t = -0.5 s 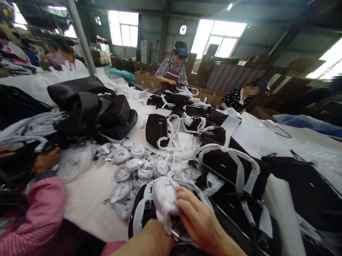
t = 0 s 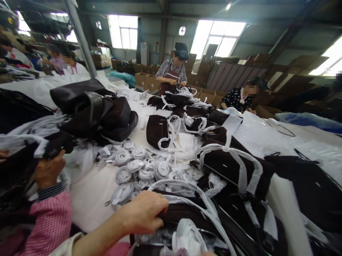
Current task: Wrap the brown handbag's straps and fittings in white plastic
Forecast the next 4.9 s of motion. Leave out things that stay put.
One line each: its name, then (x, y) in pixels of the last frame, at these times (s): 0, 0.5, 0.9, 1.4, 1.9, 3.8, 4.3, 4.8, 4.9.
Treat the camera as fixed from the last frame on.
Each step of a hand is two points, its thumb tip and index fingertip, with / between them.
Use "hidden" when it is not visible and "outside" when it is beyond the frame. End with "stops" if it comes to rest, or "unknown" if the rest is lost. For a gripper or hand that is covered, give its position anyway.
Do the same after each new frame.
brown handbag with white-wrapped handles: (179, 228) (176, 225) (179, 231) (179, 232) (181, 233) (173, 231) (174, 232) (181, 233) (182, 233)
clear plastic air cushion: (160, 240) (168, 234) (173, 229) (180, 224) (182, 229) (170, 224) (171, 227) hidden hidden
coiled strap wrapped in white plastic: (169, 214) (171, 232) hidden hidden hidden hidden hidden hidden hidden
left hand: (158, 226)/(164, 221) (169, 206)/(168, 210) (170, 208)/(170, 212) (172, 239)/(162, 238) (161, 249)/(156, 250) outside (158, 252)/(157, 243) unknown

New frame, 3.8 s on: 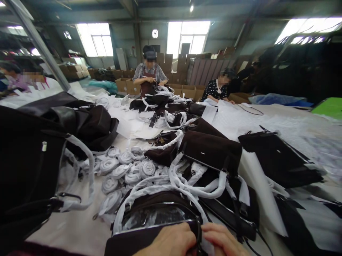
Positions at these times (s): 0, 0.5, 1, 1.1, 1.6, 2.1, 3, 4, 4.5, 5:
brown handbag with white-wrapped handles: (155, 224) (157, 225) (163, 224) (165, 224) (168, 224) (160, 228) (157, 229) (141, 217) (144, 217) (150, 215)
left hand: outside (141, 248)/(141, 240) unknown

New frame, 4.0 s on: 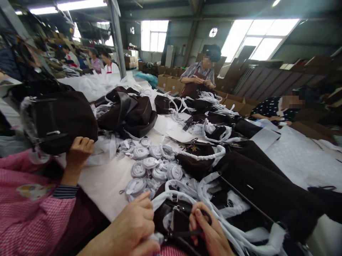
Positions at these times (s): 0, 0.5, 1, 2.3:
left hand: (158, 236)/(150, 242) (164, 242)/(163, 241) (162, 232)/(159, 235) (171, 188)/(174, 183)
right hand: (195, 207)/(193, 220) (194, 214)/(191, 229) (193, 237)/(192, 220) unknown

